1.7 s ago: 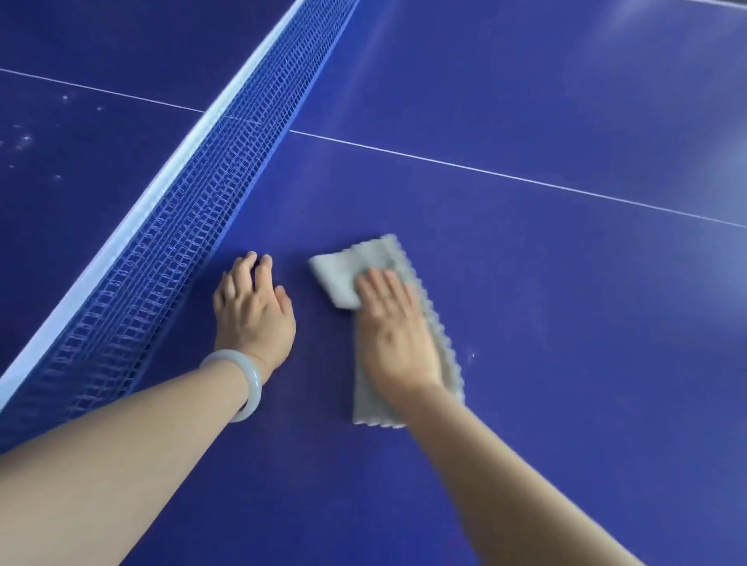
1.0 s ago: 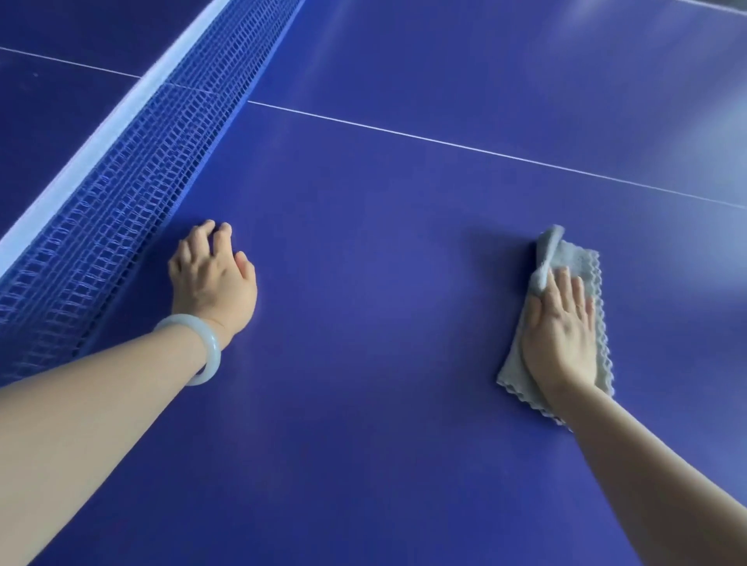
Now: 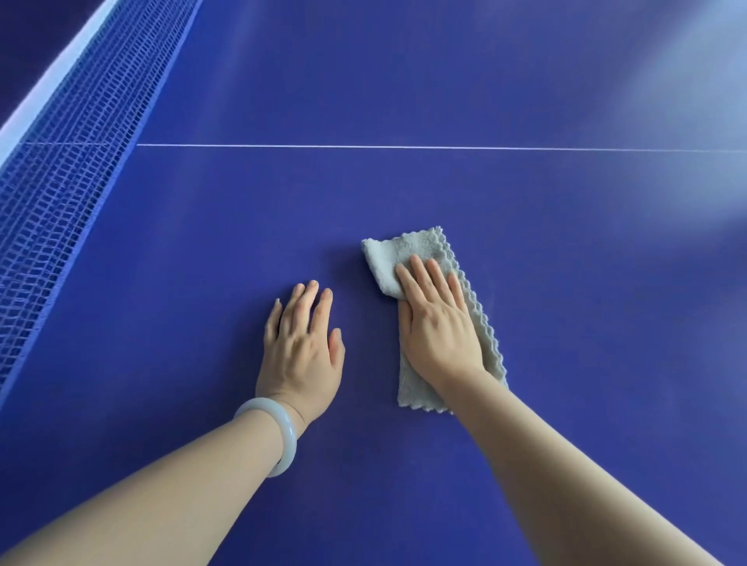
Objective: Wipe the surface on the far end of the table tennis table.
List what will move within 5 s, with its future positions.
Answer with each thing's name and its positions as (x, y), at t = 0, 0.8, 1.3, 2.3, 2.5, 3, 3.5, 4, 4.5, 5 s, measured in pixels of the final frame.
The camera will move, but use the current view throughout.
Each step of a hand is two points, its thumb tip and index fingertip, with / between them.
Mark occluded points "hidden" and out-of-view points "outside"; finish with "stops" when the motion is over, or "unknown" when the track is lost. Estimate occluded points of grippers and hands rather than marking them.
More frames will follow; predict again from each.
grey cleaning cloth: (437, 319) (442, 362) (522, 325) (485, 322) (384, 454) (547, 502) (560, 384) (565, 323) (621, 307) (531, 227)
left hand: (331, 332)/(322, 295) (330, 333)/(320, 295) (332, 330)/(321, 295) (333, 331)/(323, 295) (328, 331)/(322, 291) (328, 328)/(323, 293) (346, 334)/(350, 300) (436, 315)/(434, 277) (435, 323)/(434, 281) (432, 327)/(433, 284)
right hand: (407, 299)/(405, 266) (412, 353)/(395, 323) (493, 310)/(482, 279) (476, 295)/(475, 267) (361, 429)/(359, 378) (529, 473)/(546, 416) (538, 356)/(538, 318) (533, 300)/(535, 260) (610, 283)/(617, 254) (512, 208)/(504, 178)

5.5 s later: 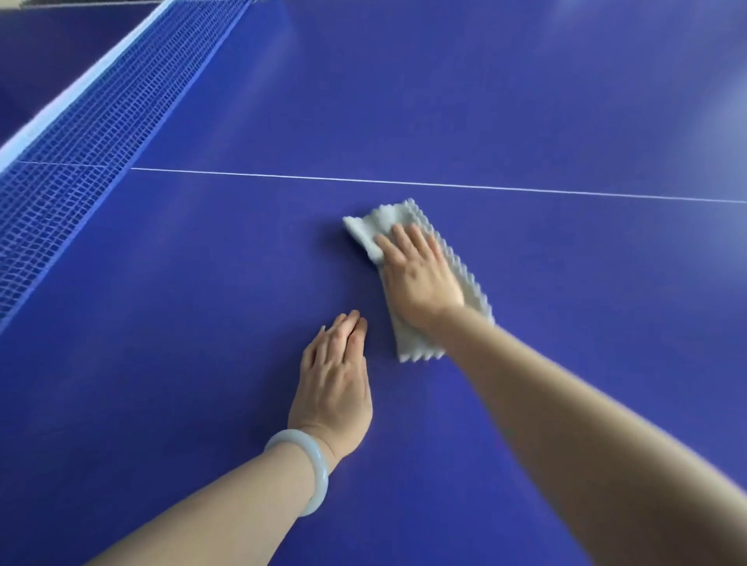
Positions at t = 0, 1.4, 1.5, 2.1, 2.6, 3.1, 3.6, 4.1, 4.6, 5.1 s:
grey cleaning cloth: (419, 279) outside outside outside outside outside outside outside outside outside
left hand: (352, 368)/(357, 323) (483, 530)/(474, 457) (480, 526)/(474, 455) (478, 530)/(473, 456) (480, 527)/(475, 457) outside/(577, 520) outside/(739, 516) outside/(729, 514) outside/(726, 510) outside/(722, 512)
right hand: (392, 261)/(386, 230) (582, 524)/(613, 470) (591, 556)/(610, 495) outside outside outside outside outside outside outside

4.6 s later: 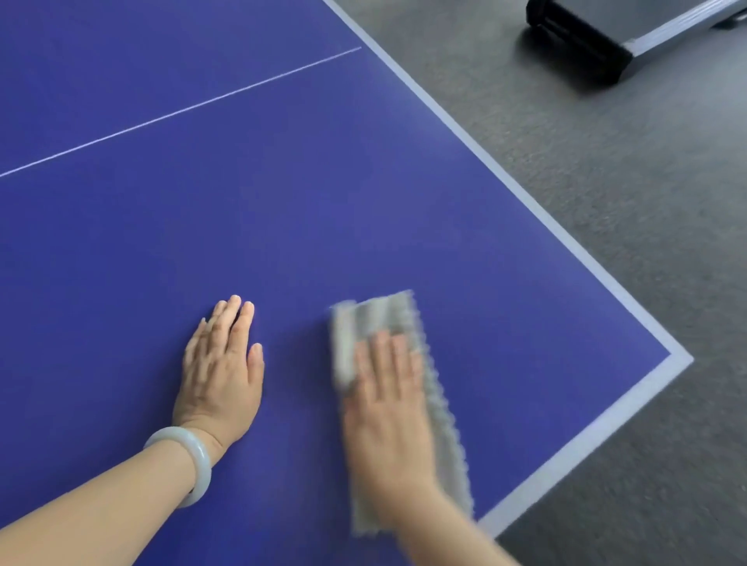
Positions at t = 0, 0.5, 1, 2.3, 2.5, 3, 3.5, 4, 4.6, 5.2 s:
grey cleaning cloth: (397, 414) (395, 311) (346, 254) (284, 156) (265, 140) (354, 164) (337, 115) (392, 104) (458, 245) (507, 333)
left hand: (253, 348)/(242, 309) (247, 344)/(243, 311) (257, 340)/(253, 303) (254, 240)/(237, 225) (254, 241)/(239, 225) (255, 232)/(242, 228) (306, 176)/(293, 168) (309, 177)/(294, 166) (360, 246)/(358, 217) (431, 339)/(413, 303)
right hand: (360, 393)/(368, 345) (367, 292)/(389, 256) (316, 240)/(313, 204) (250, 154)/(242, 129) (237, 140)/(225, 117) (325, 157)/(326, 125) (310, 112)/(298, 91) (366, 91)/(380, 70) (428, 224)/(431, 199) (474, 319)/(463, 286)

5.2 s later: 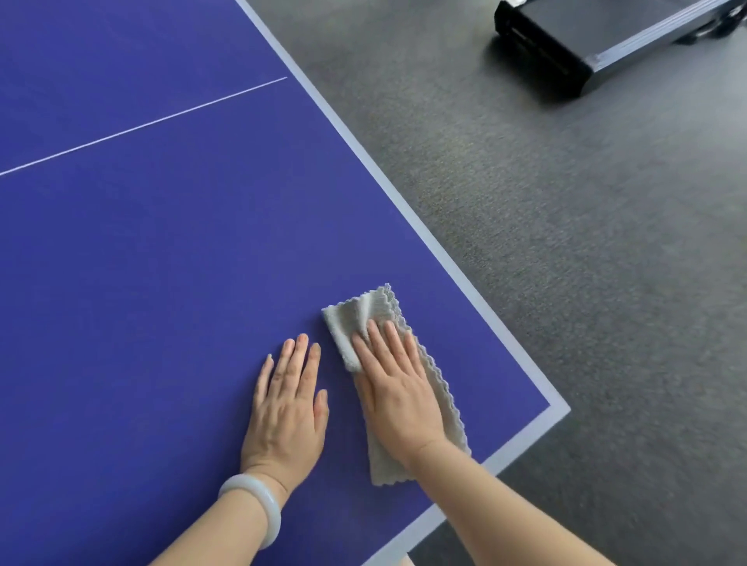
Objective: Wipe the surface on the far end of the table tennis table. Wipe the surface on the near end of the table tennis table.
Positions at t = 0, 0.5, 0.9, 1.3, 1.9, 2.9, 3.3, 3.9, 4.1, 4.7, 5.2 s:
grey cleaning cloth: (394, 383) (527, 410) outside outside outside hidden hidden hidden hidden hidden hidden
left hand: (319, 391)/(308, 351) (309, 403)/(304, 360) outside outside unknown
right hand: (363, 369)/(358, 334) (558, 366)/(536, 353) outside outside outside unknown

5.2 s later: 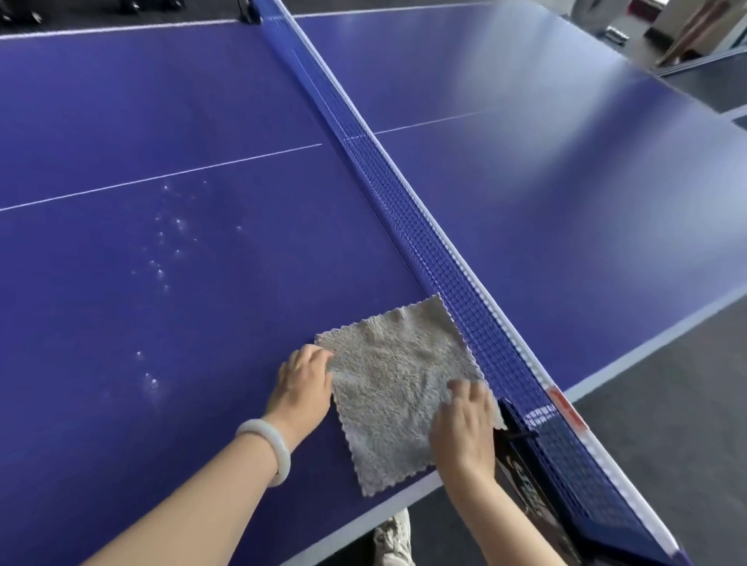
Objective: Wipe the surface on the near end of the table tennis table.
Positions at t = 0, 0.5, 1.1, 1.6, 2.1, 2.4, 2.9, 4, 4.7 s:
grey cleaning cloth: (403, 389) (390, 440) (342, 390) (332, 399) (389, 428) (443, 420) (304, 427) (354, 247) (333, 192)
left hand: (327, 370)/(328, 353) (271, 343)/(260, 317) (264, 339)/(258, 314) (266, 340)/(260, 315) (265, 344)/(260, 315) (267, 343)/(261, 314) (218, 368)/(228, 342) (279, 285)/(274, 271) (278, 290)/(273, 270)
right hand: (452, 406)/(450, 376) (358, 412)/(386, 375) (294, 385)/(300, 344) (291, 390)/(287, 354) (367, 410)/(369, 371) (429, 397)/(438, 361) (282, 409)/(274, 368) (327, 237)/(333, 211) (320, 183)/(316, 159)

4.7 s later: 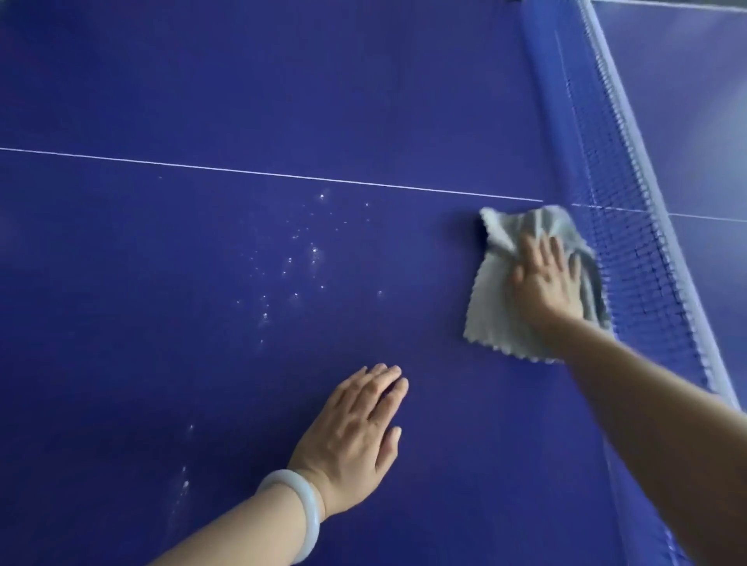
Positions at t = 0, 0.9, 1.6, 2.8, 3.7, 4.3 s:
grey cleaning cloth: (537, 286) (464, 330) (534, 386) (534, 514) outside (410, 499)
left hand: (395, 427)/(401, 382) (399, 431)/(401, 390) (397, 428)/(400, 384) outside/(369, 515) outside/(153, 538) (114, 535)/(104, 486)
right hand: (523, 266)/(535, 227) (430, 308)/(438, 268) (517, 357)/(525, 313) (507, 462)/(544, 427) outside/(467, 565) (383, 458)/(412, 412)

